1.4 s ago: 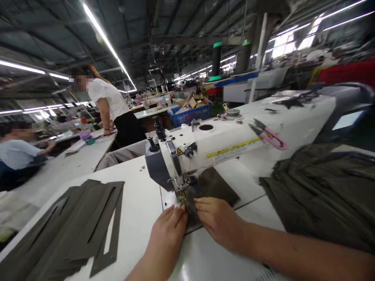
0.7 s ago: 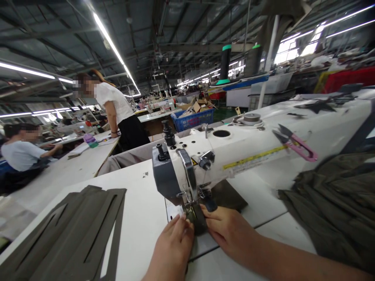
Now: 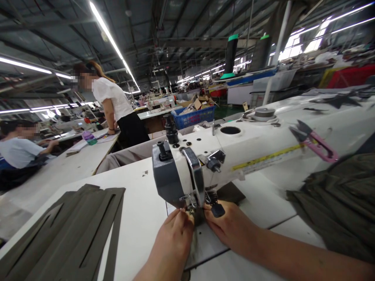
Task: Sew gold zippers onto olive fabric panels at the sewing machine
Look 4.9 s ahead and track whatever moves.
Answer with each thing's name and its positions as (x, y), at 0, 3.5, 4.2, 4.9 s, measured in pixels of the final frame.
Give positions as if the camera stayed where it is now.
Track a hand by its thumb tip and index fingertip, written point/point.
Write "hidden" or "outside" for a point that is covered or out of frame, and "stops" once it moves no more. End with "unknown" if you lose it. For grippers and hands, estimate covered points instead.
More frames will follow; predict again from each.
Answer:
olive fabric panel with gold zipper: (221, 197) (255, 257) (250, 245) (242, 234)
left hand: (190, 220)/(196, 224) (194, 236)/(199, 231) (194, 229)/(199, 227) (193, 222)/(196, 221)
right hand: (207, 214)/(203, 225) (223, 205)/(228, 207) (207, 233)/(204, 232) (206, 219)/(194, 215)

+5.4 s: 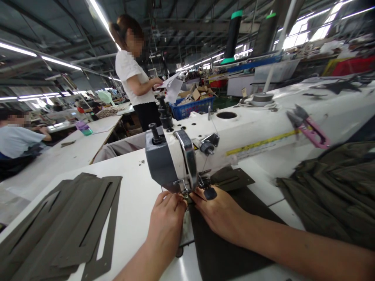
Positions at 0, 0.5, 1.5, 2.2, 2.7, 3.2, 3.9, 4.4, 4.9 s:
olive fabric panel with gold zipper: (231, 217) (228, 222) (226, 227) (237, 222) (235, 219) (233, 220) (232, 214) (223, 238) (212, 261)
left hand: (185, 203)/(187, 207) (182, 201)/(185, 204) (183, 206)/(188, 210) (185, 211)/(189, 212) (185, 206)/(189, 208) (184, 204)/(188, 207) (182, 203)/(187, 206) (182, 232)/(191, 229) (179, 237)/(192, 228)
right hand: (198, 202)/(187, 199) (210, 181)/(209, 192) (208, 172)/(210, 184) (202, 199)/(194, 204) (198, 201)/(188, 201) (199, 200)/(188, 201) (197, 199)/(183, 196) outside/(221, 266) (243, 224)/(235, 240)

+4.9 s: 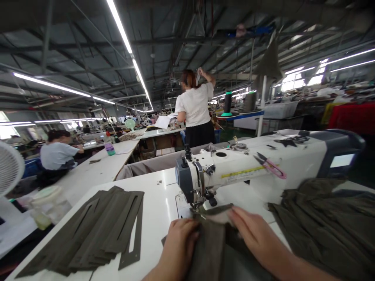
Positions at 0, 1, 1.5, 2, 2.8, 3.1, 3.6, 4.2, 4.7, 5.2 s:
olive fabric panel with gold zipper: (216, 244) (226, 222) (216, 212) (227, 239) (230, 244) (232, 247) (231, 245) (234, 246) (230, 239) (231, 236)
left hand: (194, 232)/(203, 226) (196, 212)/(201, 207) (190, 209)/(193, 198) (204, 253)/(213, 251) (198, 244)/(204, 235) (199, 244)/(204, 234) (192, 239)/(204, 225) (194, 236)/(204, 222) (196, 231)/(206, 223) (203, 242)/(209, 236)

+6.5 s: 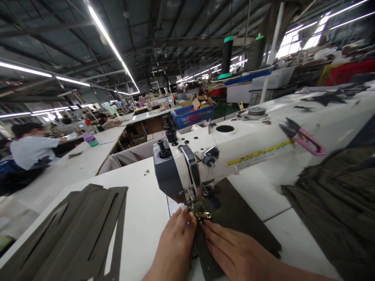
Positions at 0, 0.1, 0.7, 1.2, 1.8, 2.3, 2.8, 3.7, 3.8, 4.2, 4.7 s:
olive fabric panel with gold zipper: (229, 220) (227, 217) (220, 221) (220, 219) (218, 200) (225, 210) (225, 199) (223, 197) (223, 197) (221, 196) (220, 195)
left hand: (193, 228)/(200, 218) (193, 225)/(200, 216) (185, 237)/(198, 218) (187, 236)/(201, 221) (195, 232)/(198, 231) (195, 234)/(201, 225) (191, 217)/(195, 216) (190, 216)/(194, 216) (190, 215)/(193, 215) (189, 218)/(194, 219) (190, 215)/(194, 218)
right hand: (220, 250)/(201, 241) (217, 246)/(200, 238) (200, 206)/(203, 205) (202, 230)/(198, 213) (207, 234)/(204, 236) (212, 237)/(198, 228) (205, 215)/(193, 216) (196, 213)/(190, 218) (194, 213)/(189, 215) (200, 212)/(196, 218) (199, 210)/(196, 219)

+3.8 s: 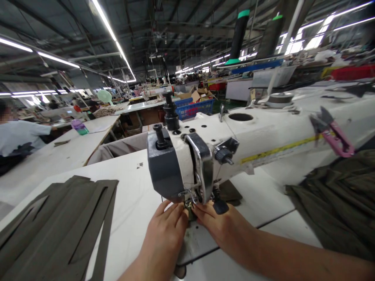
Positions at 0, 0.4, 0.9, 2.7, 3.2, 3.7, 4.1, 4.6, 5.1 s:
olive fabric panel with gold zipper: (224, 197) (222, 196) (221, 195) (244, 246) (240, 234) (247, 249) (251, 236) (246, 236) (244, 239)
left hand: (187, 217)/(190, 215) (186, 219)/(190, 219) (187, 216)/(191, 219) outside (255, 272)/(271, 260) (188, 232)/(193, 223) (187, 215)/(191, 217) (187, 224)/(194, 219) (190, 221)/(194, 221)
right hand: (190, 212)/(185, 214) (198, 212)/(192, 219) (196, 210)/(193, 219) unknown

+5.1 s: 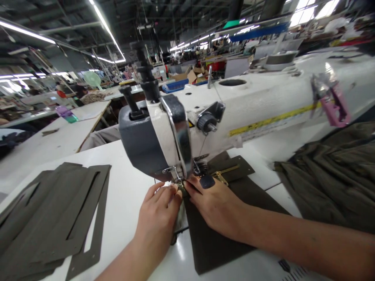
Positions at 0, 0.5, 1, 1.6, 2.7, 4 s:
olive fabric panel with gold zipper: (229, 211) (225, 204) (222, 203) (220, 206) (221, 211) (225, 204)
left hand: (179, 198)/(183, 198) (177, 193)/(181, 195) (176, 192)/(180, 195) (174, 191)/(178, 193) (177, 195)/(181, 196) (177, 193)/(181, 195)
right hand: (194, 197)/(184, 192) (192, 190)/(184, 190) (191, 190)/(181, 191) (203, 158)/(204, 173) (204, 158)/(208, 174) (191, 186)/(182, 192)

